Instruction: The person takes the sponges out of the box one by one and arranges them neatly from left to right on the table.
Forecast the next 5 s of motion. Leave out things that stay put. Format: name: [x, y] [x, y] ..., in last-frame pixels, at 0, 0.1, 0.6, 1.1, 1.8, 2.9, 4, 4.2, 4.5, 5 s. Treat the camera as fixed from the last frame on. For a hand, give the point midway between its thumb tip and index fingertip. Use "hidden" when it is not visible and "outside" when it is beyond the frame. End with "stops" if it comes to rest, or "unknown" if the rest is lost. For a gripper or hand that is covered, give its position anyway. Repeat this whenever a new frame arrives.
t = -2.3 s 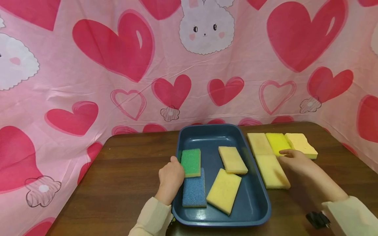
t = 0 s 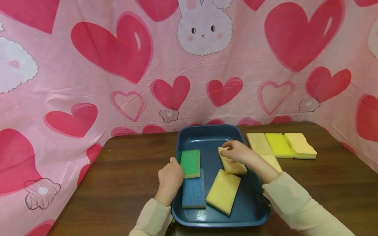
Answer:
pale yellow sponge: [232, 162] [232, 162] [233, 162] [232, 161] [232, 160] [229, 159] [223, 162] stops
right hand: [222, 151] [220, 153] [216, 156] [219, 159] [226, 156] [229, 159] [228, 161] [227, 163] [228, 159] [228, 156]

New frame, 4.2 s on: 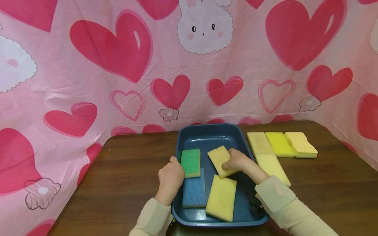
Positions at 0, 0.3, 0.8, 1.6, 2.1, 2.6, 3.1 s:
pale yellow sponge: [223, 161] [222, 161] [222, 160] [224, 149] [230, 145] [236, 143] [247, 144]
right hand: [228, 163] [228, 158] [228, 155] [232, 144] [239, 141] [247, 140] [258, 140]

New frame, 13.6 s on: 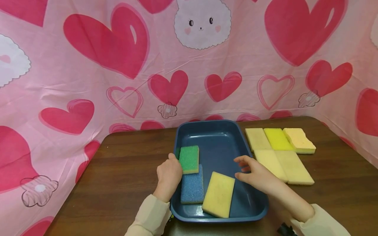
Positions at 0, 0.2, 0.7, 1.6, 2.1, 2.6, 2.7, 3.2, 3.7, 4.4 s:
right hand: [235, 169] [230, 174] [225, 184] [226, 188] [226, 190] [226, 189] [226, 189] [224, 187] [223, 183] [222, 178]

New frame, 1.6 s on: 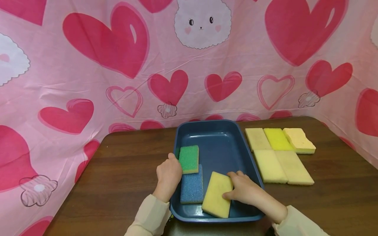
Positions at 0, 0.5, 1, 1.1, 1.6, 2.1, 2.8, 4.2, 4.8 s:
yellow sponge: [218, 194] [218, 194] [217, 194] [217, 194] [217, 193] [217, 192] [218, 189] [224, 178] [232, 170]
right hand: [226, 188] [226, 190] [226, 189] [226, 189] [223, 187] [223, 183] [221, 178] [234, 171] [242, 163]

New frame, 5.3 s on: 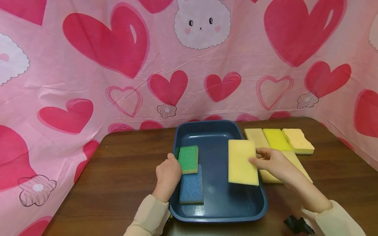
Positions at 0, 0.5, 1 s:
yellow sponge: [243, 162] [259, 157] [275, 152]
right hand: [254, 155] [270, 150] [288, 145]

